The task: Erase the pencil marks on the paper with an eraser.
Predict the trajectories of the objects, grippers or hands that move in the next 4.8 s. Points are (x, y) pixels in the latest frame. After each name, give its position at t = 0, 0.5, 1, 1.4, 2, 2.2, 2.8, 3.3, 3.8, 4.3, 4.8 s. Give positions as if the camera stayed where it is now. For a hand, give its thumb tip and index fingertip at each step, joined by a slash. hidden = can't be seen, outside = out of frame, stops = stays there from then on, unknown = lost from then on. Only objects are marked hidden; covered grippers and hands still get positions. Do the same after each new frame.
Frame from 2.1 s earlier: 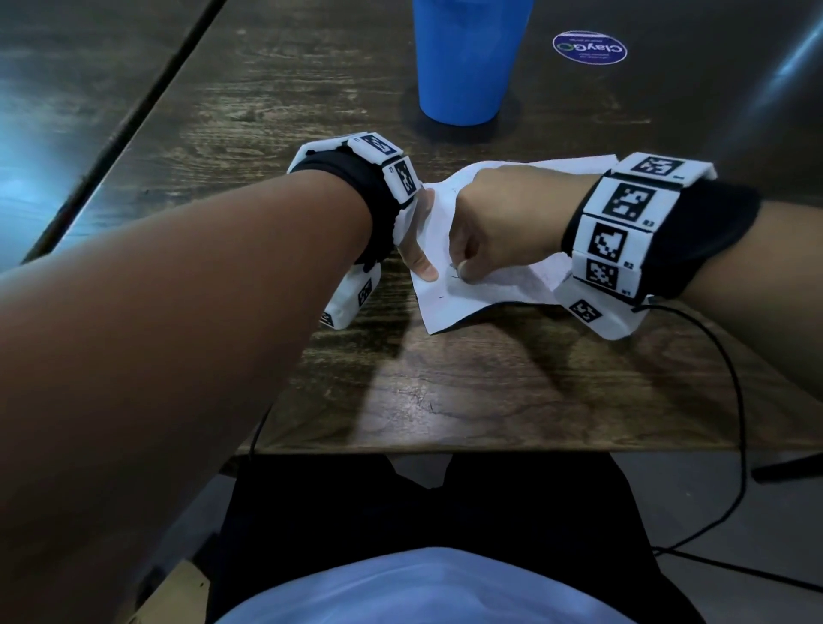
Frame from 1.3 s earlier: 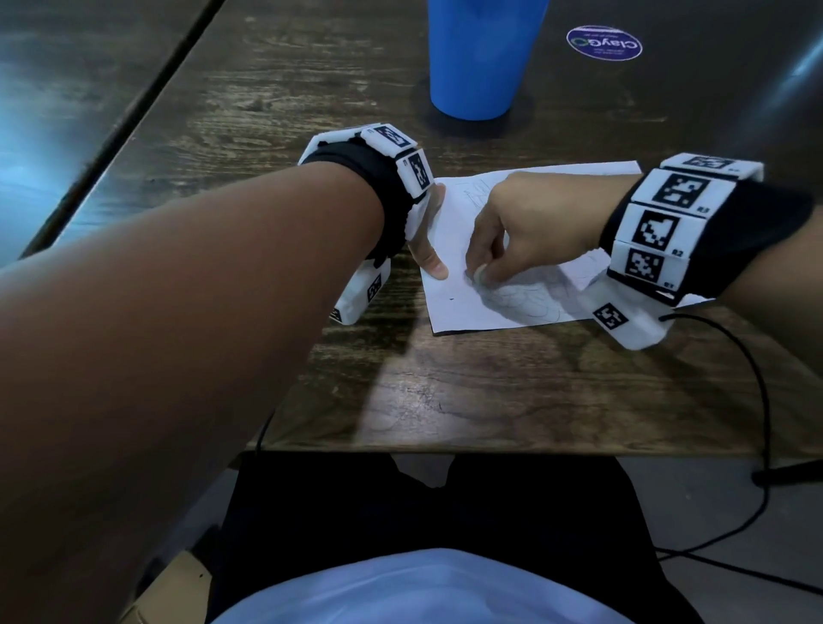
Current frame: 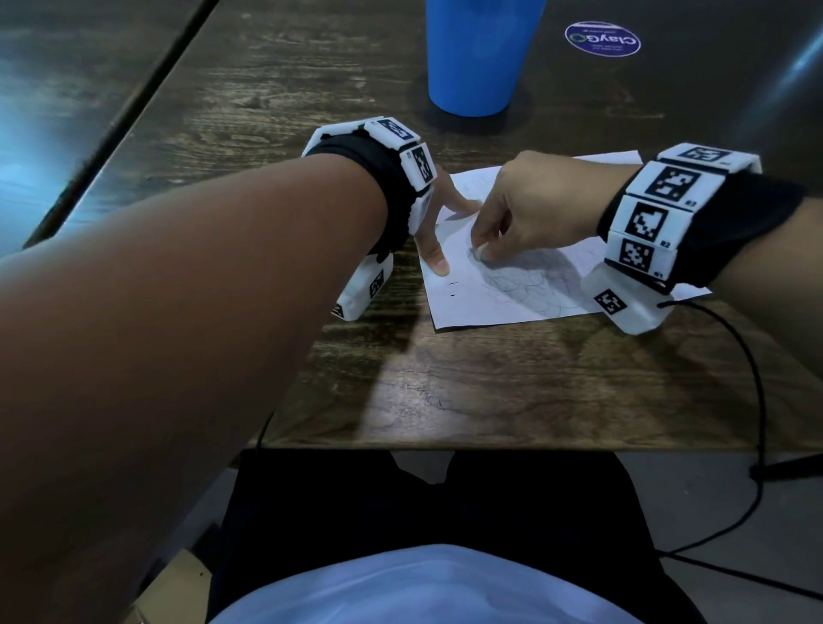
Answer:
small white eraser: (478, 253) (482, 274) (490, 297) (476, 263) (473, 268) (480, 296) (475, 262) (478, 286) (491, 300) (486, 288) (467, 262)
left hand: (444, 266)/(473, 201) (453, 279)/(472, 193) (451, 277)/(474, 189) (449, 280)/(476, 197) (447, 282)/(469, 190) (446, 281)/(469, 190) (448, 299)/(425, 209) (452, 297)/(436, 198) (448, 297)/(434, 201) (440, 294)/(426, 205) (444, 296)/(432, 204)
right hand: (479, 254)/(474, 250) (484, 278)/(479, 274) (488, 297)/(485, 297) (476, 264)/(470, 260) (476, 268)/(479, 270) (481, 299)/(485, 300) (473, 267)/(472, 266) (480, 286)/(492, 290) (492, 301)/(501, 303) (487, 289)/(499, 293) (469, 261)/(478, 266)

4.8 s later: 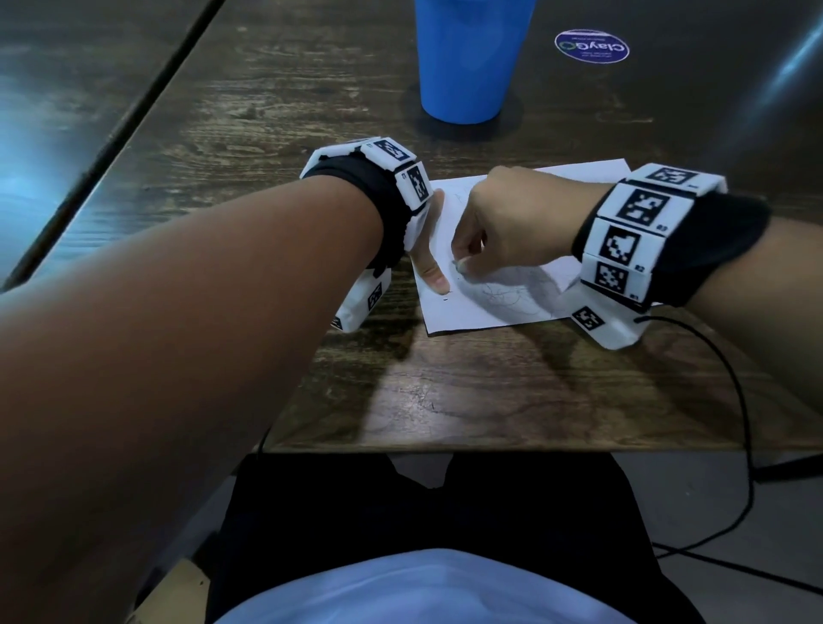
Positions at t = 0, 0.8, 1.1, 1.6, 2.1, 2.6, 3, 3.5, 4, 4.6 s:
small white eraser: (459, 266) (469, 277) (467, 278) (464, 252) (467, 243) (468, 249) (470, 263) (471, 259) (472, 254) (474, 245)
left hand: (438, 300)/(427, 209) (432, 295)/(422, 205) (430, 299)/(427, 205) (432, 300)/(423, 205) (439, 300)/(434, 196) (429, 303)/(437, 194) (442, 301)/(432, 195) (445, 299)/(432, 198) (444, 301)/(436, 194) (449, 302)/(437, 192)
right hand: (462, 266)/(470, 270) (470, 284)/(474, 281) (468, 281)/(475, 279) (461, 256)/(465, 252) (465, 247)/(466, 246) (466, 253)/(473, 252) (468, 268)/(468, 259) (470, 260)/(479, 258) (469, 257)/(474, 254) (473, 249)/(477, 245)

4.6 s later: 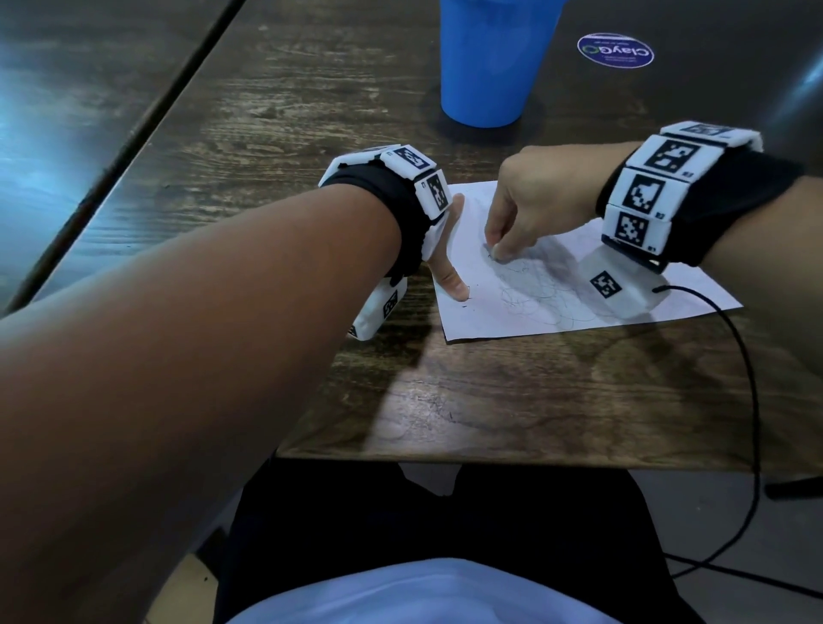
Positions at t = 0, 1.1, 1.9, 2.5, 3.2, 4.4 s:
small white eraser: (494, 252) (488, 213) (457, 191) (461, 188) (485, 207) (495, 263)
left hand: (467, 309)/(455, 196) (481, 304)/(438, 211) (472, 302)/(438, 209) (480, 307)/(443, 203) (472, 302)/(468, 192) (457, 296)/(465, 193)
right hand: (492, 256)/(497, 252) (490, 214)/(493, 214) (467, 187)/(467, 193) (469, 184)/(470, 190) (482, 205)/(484, 205) (496, 264)/(501, 267)

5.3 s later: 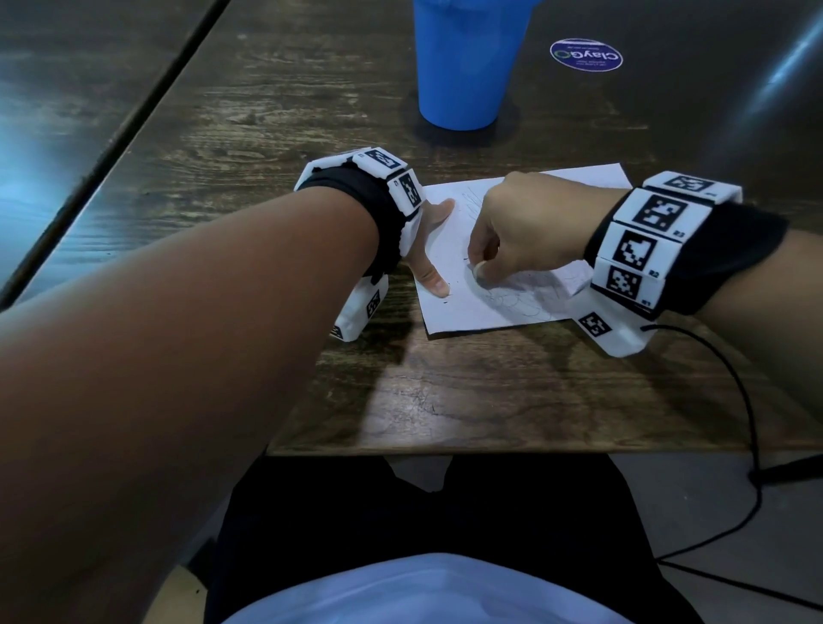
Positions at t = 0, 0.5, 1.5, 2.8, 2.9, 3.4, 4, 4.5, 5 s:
small white eraser: (477, 273) (480, 276) (484, 268) (484, 268) (489, 296) (491, 265) (484, 278) (475, 257) (524, 222)
right hand: (473, 276)/(476, 271) (476, 282)/(482, 277) (479, 273)/(482, 268) (480, 273)/(486, 271) (486, 296)/(493, 295) (488, 265)/(491, 268) (483, 277)/(499, 275) (473, 266)/(482, 260) (521, 219)/(523, 227)

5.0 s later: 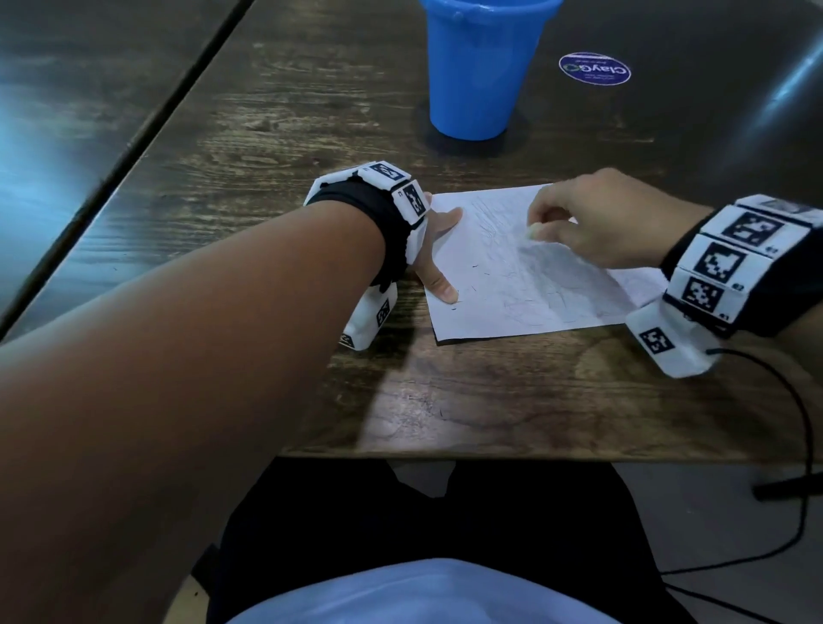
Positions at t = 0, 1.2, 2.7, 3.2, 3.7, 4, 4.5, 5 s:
small white eraser: (532, 232) (543, 246) (541, 249) (538, 249) (540, 251) stops
left hand: (450, 300)/(453, 202) (481, 327)/(416, 263) (475, 263)/(488, 226) (446, 233)/(452, 198) (409, 277)/(416, 247) (420, 329)/(433, 288) (454, 348)/(477, 308) (429, 344)/(425, 324)
right hand: (530, 229)/(531, 236) (549, 235)/(555, 243) (541, 240)/(552, 244) (543, 240)/(552, 247) (543, 241)/(552, 249) (549, 244)/(560, 246) stops

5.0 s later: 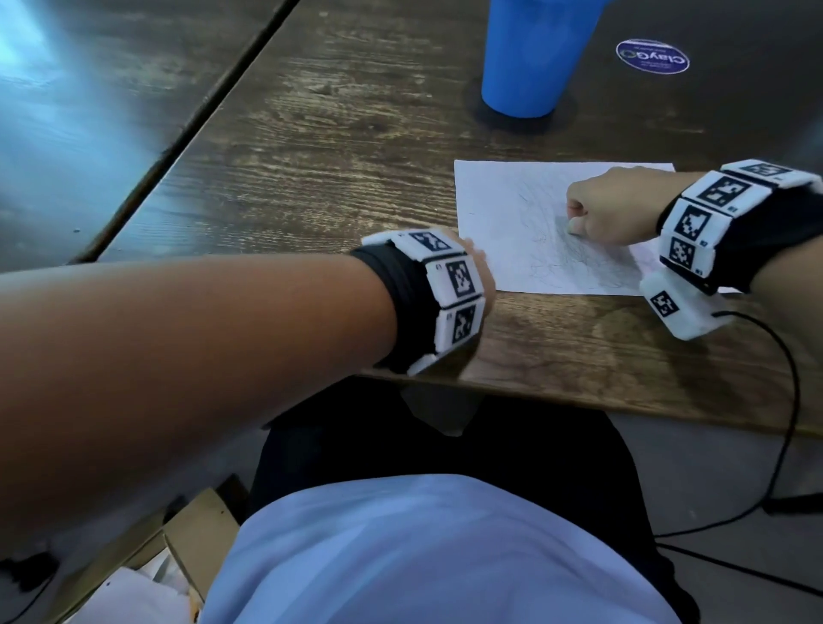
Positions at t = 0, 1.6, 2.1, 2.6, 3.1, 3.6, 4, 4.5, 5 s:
small white eraser: (570, 226) (569, 223) (569, 223) (570, 222) (572, 227) (510, 186) (512, 170) (505, 169) (498, 161)
left hand: (462, 295)/(459, 279) (489, 217)/(493, 189) (485, 195)/(475, 160) (464, 174)/(462, 177) (499, 233)/(497, 183) (499, 246)/(465, 199) (509, 249)/(473, 195) (497, 242)/(476, 184) unknown
right hand: (578, 220)/(591, 226) (573, 214)/(582, 222) (571, 215)/(582, 222) (573, 214)/(582, 221) (571, 221)/(573, 224) (509, 183)/(511, 184) (514, 166)/(514, 169) (507, 166)/(506, 164) (499, 162)/(498, 163)

